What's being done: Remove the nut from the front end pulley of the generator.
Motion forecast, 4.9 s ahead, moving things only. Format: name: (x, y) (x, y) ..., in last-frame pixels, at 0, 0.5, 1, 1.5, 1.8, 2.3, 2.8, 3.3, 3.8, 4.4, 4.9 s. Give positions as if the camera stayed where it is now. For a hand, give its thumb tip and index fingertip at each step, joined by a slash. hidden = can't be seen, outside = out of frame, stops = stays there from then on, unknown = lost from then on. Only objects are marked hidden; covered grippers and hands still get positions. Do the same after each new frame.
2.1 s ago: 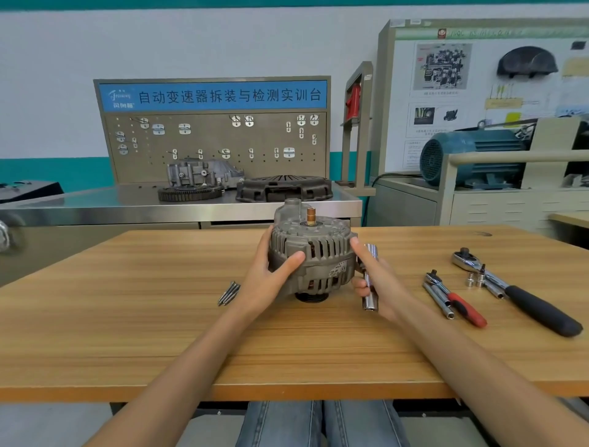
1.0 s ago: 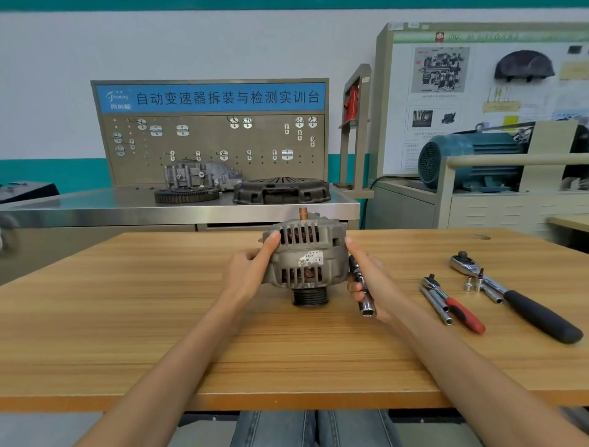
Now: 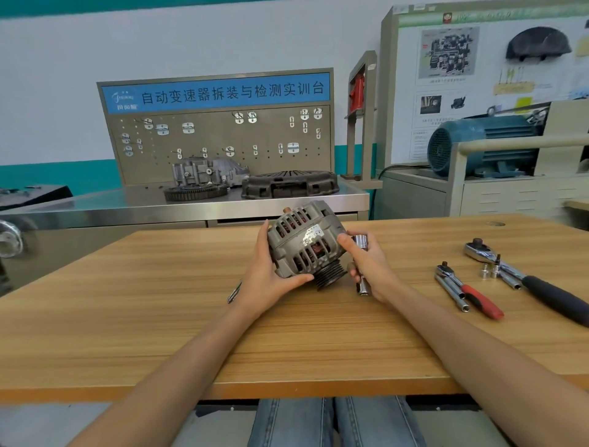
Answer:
gray alternator with black pulley: (308, 242) (317, 247) (315, 246) (319, 246) (323, 243) (311, 244) (319, 245) (317, 242) stops
large chrome socket with extension: (362, 265) (375, 265) (375, 269) (375, 270) (380, 263) (368, 270) (379, 272) (336, 292) (318, 280) (319, 270) (322, 271)
left hand: (315, 278)/(269, 220) (323, 283)/(289, 225) (314, 285)/(278, 221) (327, 271)/(278, 210) (324, 263)/(281, 207) (301, 236)/(290, 218) (303, 230)/(286, 216) (285, 263)/(286, 286) (336, 287)/(332, 295) (333, 268)/(336, 276) (328, 259)/(340, 272)
right hand: (337, 235)/(345, 230) (348, 238)/(360, 226) (353, 234)/(360, 232) (354, 232)/(353, 243) (353, 229)/(357, 237) (352, 235)/(347, 247) (378, 245)/(370, 255) (329, 265)/(325, 270) (311, 250)/(304, 259) (316, 240)/(304, 265) (320, 238)/(305, 263)

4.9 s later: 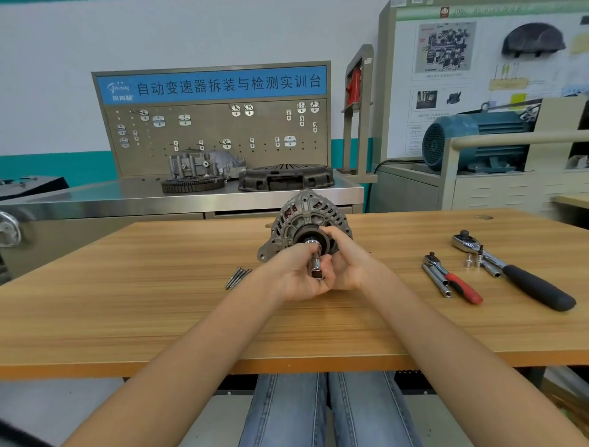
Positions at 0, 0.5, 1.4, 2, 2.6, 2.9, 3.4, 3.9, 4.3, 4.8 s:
left hand: (320, 248)/(331, 259) (320, 247)/(323, 257) (316, 246)/(326, 256) (317, 250)/(326, 262) (316, 249)/(321, 260) (314, 249)/(320, 259) (316, 248)/(319, 259) (315, 248)/(325, 257) (315, 249)/(335, 251) (315, 248)/(334, 249)
right hand: (313, 228)/(299, 252) (309, 223)/(296, 243) (321, 224)/(313, 263) (323, 224)/(347, 189) (325, 219)/(327, 206) (324, 218)/(328, 206) (325, 219)/(329, 208) (322, 223)/(326, 204) (476, 232)/(485, 245) (488, 263)/(503, 265)

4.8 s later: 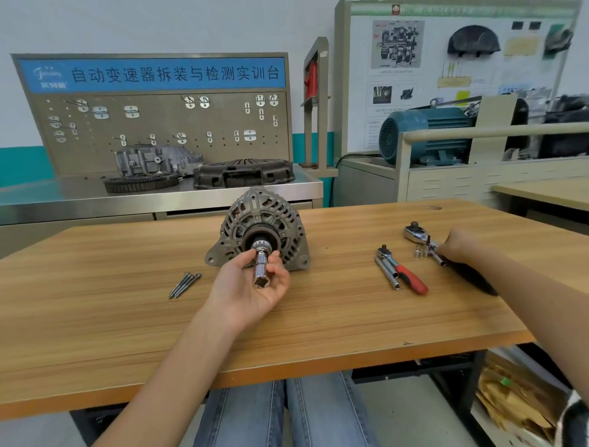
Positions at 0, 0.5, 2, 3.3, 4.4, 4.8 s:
large black-handled ratchet: (451, 260) (452, 256) (334, 300) (333, 301) (332, 310) (342, 305)
left hand: (263, 248)/(284, 248) (257, 248)/(286, 252) (268, 249)/(278, 252) (265, 255)/(275, 265) (260, 267)/(285, 273) (262, 266)/(279, 272)
right hand: (434, 253)/(447, 253) (441, 246)/(448, 253) (264, 297)/(279, 290) (254, 301)/(270, 310) (253, 307)/(261, 285) (247, 303)/(264, 284)

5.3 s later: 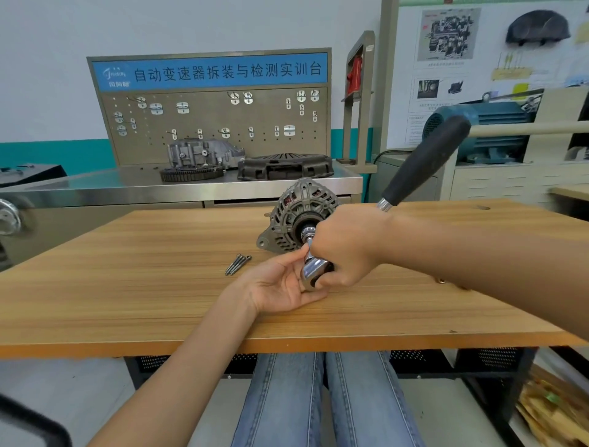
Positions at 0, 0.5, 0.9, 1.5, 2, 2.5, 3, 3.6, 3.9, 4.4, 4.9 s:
gray alternator with black pulley: (303, 218) (303, 218) (303, 218) (303, 218) (299, 218) (297, 216) (294, 217) (292, 218) (291, 219) (290, 219) (297, 221)
large black-handled ratchet: (386, 203) (388, 205) (398, 218) (392, 214) (376, 209) (368, 193) (351, 181) (356, 186) (352, 181) (332, 170) (280, 176)
left hand: (313, 252)/(326, 258) (315, 248)/(326, 258) (320, 239)/(331, 252) (321, 244)/(335, 252) (286, 211)/(320, 240) (306, 210)/(318, 230) (285, 226)/(289, 238) (296, 231)/(304, 252) (293, 235)/(319, 247) (285, 230)/(307, 257) (290, 246)/(297, 258)
right hand: (309, 274)/(331, 252) (304, 267)/(332, 251) (305, 276)/(319, 231) (366, 206)/(347, 228) (355, 200)/(337, 220) (350, 188)/(335, 211) (335, 182)/(327, 205) (335, 190)/(326, 212) (333, 185)/(325, 211) (314, 172)/(312, 205) (265, 187)/(275, 212)

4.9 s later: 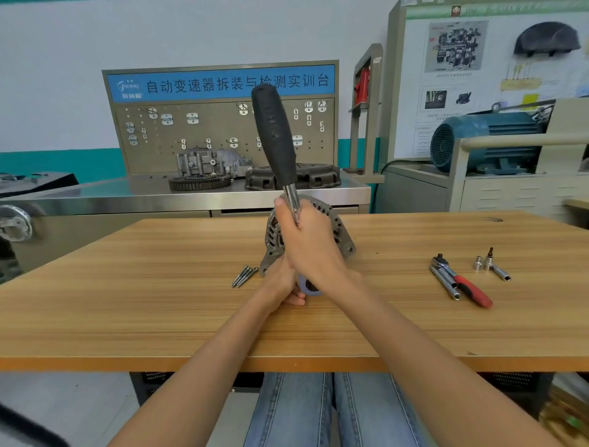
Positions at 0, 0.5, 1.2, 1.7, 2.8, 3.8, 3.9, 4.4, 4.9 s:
large black-handled ratchet: (290, 189) (315, 188) (395, 276) (399, 254) (397, 230) (397, 232) (397, 231) (398, 235) (398, 246)
slim steel extension bar: (445, 282) (445, 282) (445, 282) (436, 281) (403, 277) hidden hidden hidden hidden
long thin bolt: hidden hidden hidden hidden hidden (261, 223) (277, 228) hidden hidden
left hand: (298, 258)/(305, 270) (295, 249)/(308, 264) (302, 242)/(319, 255) (308, 232)/(330, 249) (290, 247)/(297, 254) (266, 226)/(264, 223) (276, 231)/(274, 229) (284, 244)/(285, 244) (281, 251)/(281, 245)
right hand: (274, 199)/(284, 225) (298, 194)/(304, 226) (385, 252)/(362, 254) (382, 242)/(365, 249) (382, 221)/(367, 237) (380, 221)/(365, 238) (381, 221)/(365, 238) (380, 224)/(366, 238) (380, 232)/(367, 244)

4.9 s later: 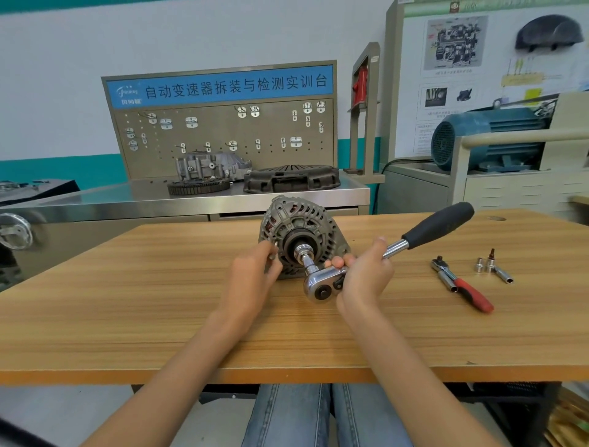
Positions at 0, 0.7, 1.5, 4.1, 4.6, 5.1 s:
large chrome socket with extension: (307, 259) (307, 258) (307, 258) hidden (293, 250) hidden
large black-handled ratchet: (393, 250) (394, 253) (391, 240) hidden (333, 196) (336, 192)
left hand: (274, 257)/(274, 250) (279, 250)/(280, 237) (282, 244)/(275, 204) unknown

